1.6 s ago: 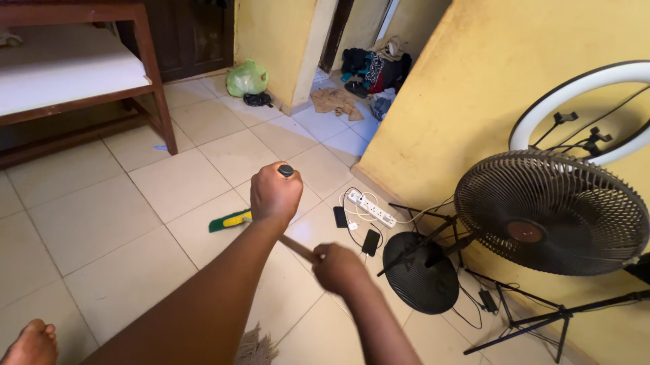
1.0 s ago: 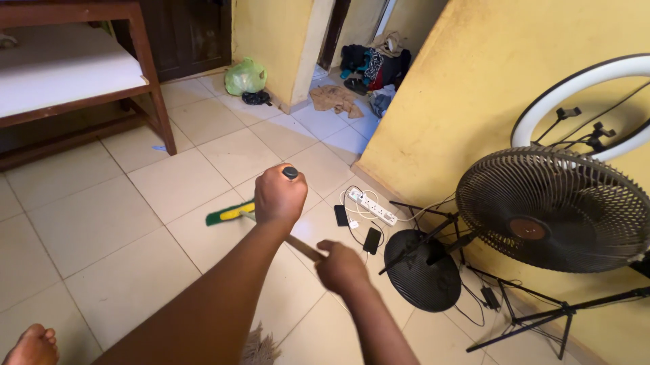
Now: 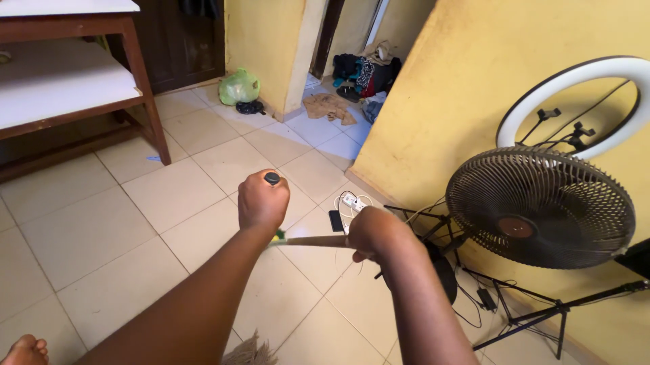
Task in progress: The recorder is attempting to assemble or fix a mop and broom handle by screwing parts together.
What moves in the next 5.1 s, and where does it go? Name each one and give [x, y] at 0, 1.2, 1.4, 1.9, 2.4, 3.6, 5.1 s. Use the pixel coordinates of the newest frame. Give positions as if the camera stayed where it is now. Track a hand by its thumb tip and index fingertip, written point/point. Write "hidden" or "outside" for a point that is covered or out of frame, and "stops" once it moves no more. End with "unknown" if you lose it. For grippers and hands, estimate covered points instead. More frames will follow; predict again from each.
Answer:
green and yellow broom with wooden handle: [313, 241] [310, 247] [317, 250] [316, 237] [326, 222] [309, 238] [319, 250]
string mop with black-capped handle: [272, 178] [278, 184] [280, 184] [284, 184] [278, 181] [278, 184] [279, 190]
left hand: [277, 181]/[276, 195] [283, 186]/[283, 197] [285, 184]/[284, 195] [289, 186]/[288, 198] [283, 183]/[282, 195] [283, 186]/[283, 197] [285, 191]/[283, 203]
right hand: [347, 247]/[354, 253] [338, 279]/[345, 275] [342, 284]/[347, 278] [337, 221]/[332, 227] [369, 201]/[365, 197] [335, 194]/[340, 193] [341, 257]/[338, 259]

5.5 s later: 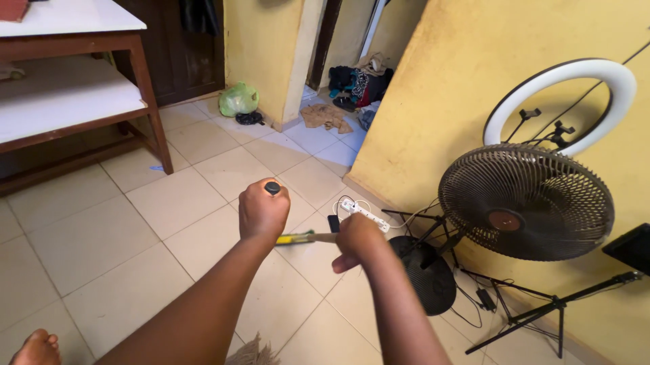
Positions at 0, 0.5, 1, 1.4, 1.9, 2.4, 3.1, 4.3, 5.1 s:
green and yellow broom with wooden handle: [321, 237] [312, 238] [315, 234] [320, 241] [320, 240] [328, 241] [328, 244] [321, 240] [316, 263]
right hand: [338, 261]/[347, 244] [323, 246]/[323, 245] [340, 248]/[343, 231] [331, 256]/[331, 254] [340, 273]/[353, 251] [352, 271]/[363, 257] [345, 251]/[341, 257] [328, 253]/[332, 255] [336, 277]/[334, 289]

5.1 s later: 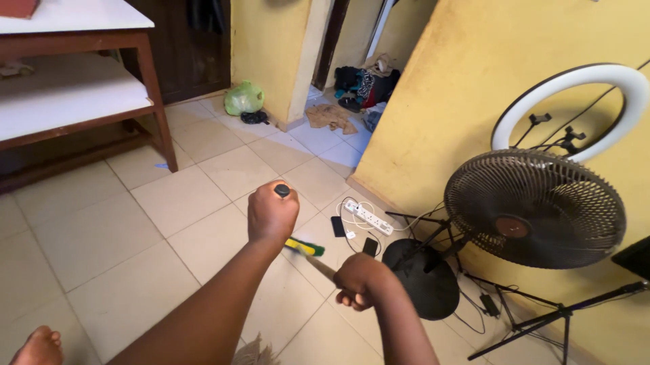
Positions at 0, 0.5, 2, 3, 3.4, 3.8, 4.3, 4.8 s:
green and yellow broom with wooden handle: [320, 266] [311, 253] [315, 231] [324, 241] [318, 247] [310, 240] [319, 219] [336, 211]
string mop with black-capped handle: [281, 191] [277, 190] [267, 186] [278, 194] [275, 192] [263, 184] [278, 177] [304, 183]
left hand: [288, 191]/[287, 200] [284, 189]/[283, 202] [274, 186]/[272, 198] [285, 194]/[283, 206] [281, 192]/[281, 205] [271, 184]/[271, 195] [287, 181]/[290, 188] [311, 184]/[314, 191]
right hand: [340, 280]/[338, 292] [323, 282]/[328, 268] [333, 229]/[331, 232] [347, 231]/[341, 230] [333, 245]/[332, 250] [322, 252]/[317, 248] [331, 232]/[326, 229] [351, 218]/[347, 218]

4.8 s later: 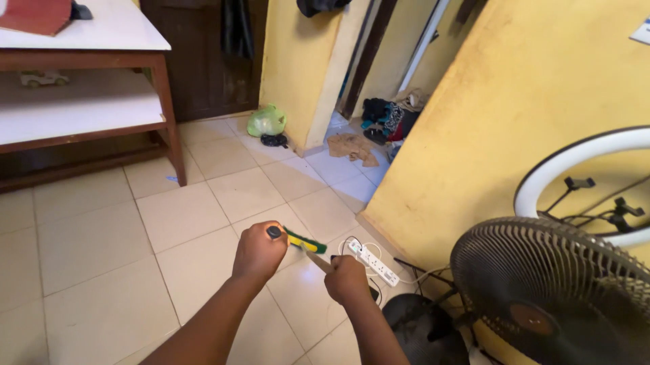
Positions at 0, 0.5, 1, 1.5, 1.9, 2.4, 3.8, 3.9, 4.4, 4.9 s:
green and yellow broom with wooden handle: [318, 262] [319, 251] [317, 246] [316, 231] [308, 228] [289, 216] [282, 199] [279, 199] [276, 200] [277, 210]
string mop with black-capped handle: [273, 232] [254, 175] [248, 232] [257, 166] [260, 160] [266, 154] [248, 140] [247, 139] [244, 135] [254, 134]
left hand: [281, 235]/[284, 242] [264, 174]/[268, 179] [263, 128]/[270, 137] [269, 162]/[275, 168] [268, 157]/[273, 162] [272, 153]/[276, 158] [254, 143]/[259, 148] [254, 143]/[258, 148] [251, 139]/[256, 144] [258, 136]/[263, 142]
right hand: [334, 274]/[331, 272] [329, 265]/[327, 263] [327, 256]/[326, 254] [328, 240]/[331, 230] [314, 244]/[315, 244] [297, 222]/[302, 223] [292, 194]/[296, 199] [289, 200]/[294, 206] [296, 200]/[294, 202] [288, 232]/[281, 230]

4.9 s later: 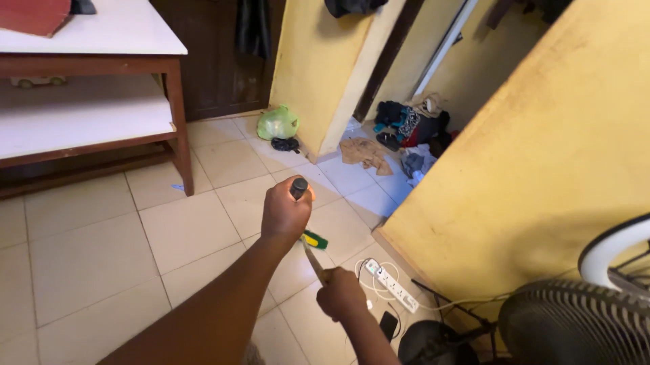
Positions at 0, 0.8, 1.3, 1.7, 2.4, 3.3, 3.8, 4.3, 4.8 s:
green and yellow broom with wooden handle: [315, 264] [326, 260] [318, 256] [311, 256] [306, 268] [305, 269] [302, 268] [294, 265] [295, 267]
string mop with black-capped handle: [299, 188] [316, 194] [300, 188] [282, 188] [283, 206] [288, 216] [284, 210] [283, 207] [290, 205]
left hand: [304, 190]/[309, 197] [322, 198]/[324, 203] [307, 194]/[310, 198] [290, 193]/[294, 199] [292, 210]/[295, 215] [296, 219]/[301, 224] [293, 213]/[297, 218] [291, 210]/[296, 214] [298, 209]/[302, 215]
right hand: [329, 292]/[318, 287] [340, 283]/[332, 277] [336, 249]/[333, 257] [328, 266]/[324, 264] [327, 273]/[319, 272] [329, 263]/[318, 251] [326, 270]/[316, 273] [313, 272]/[302, 270] [319, 265]/[305, 265]

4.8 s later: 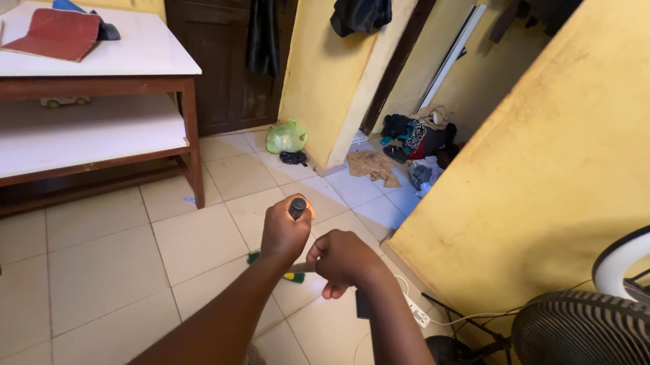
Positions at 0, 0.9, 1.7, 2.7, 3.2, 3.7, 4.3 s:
green and yellow broom with wooden handle: [302, 268] [300, 272] [302, 275] [295, 277] [288, 272] [285, 271] [281, 261]
string mop with black-capped handle: [297, 208] [297, 216] [298, 224] [295, 218] [280, 212] [270, 207] [253, 201]
left hand: [305, 212]/[308, 217] [305, 219]/[309, 224] [306, 225]/[309, 231] [304, 219]/[305, 226] [287, 215]/[295, 220] [278, 210]/[286, 215] [263, 205]/[270, 210]
right hand: [324, 265]/[311, 266] [321, 270]/[306, 272] [312, 275]/[308, 279] [308, 292]/[301, 295] [307, 268]/[299, 272] [312, 269]/[303, 273] [298, 268]/[290, 269]

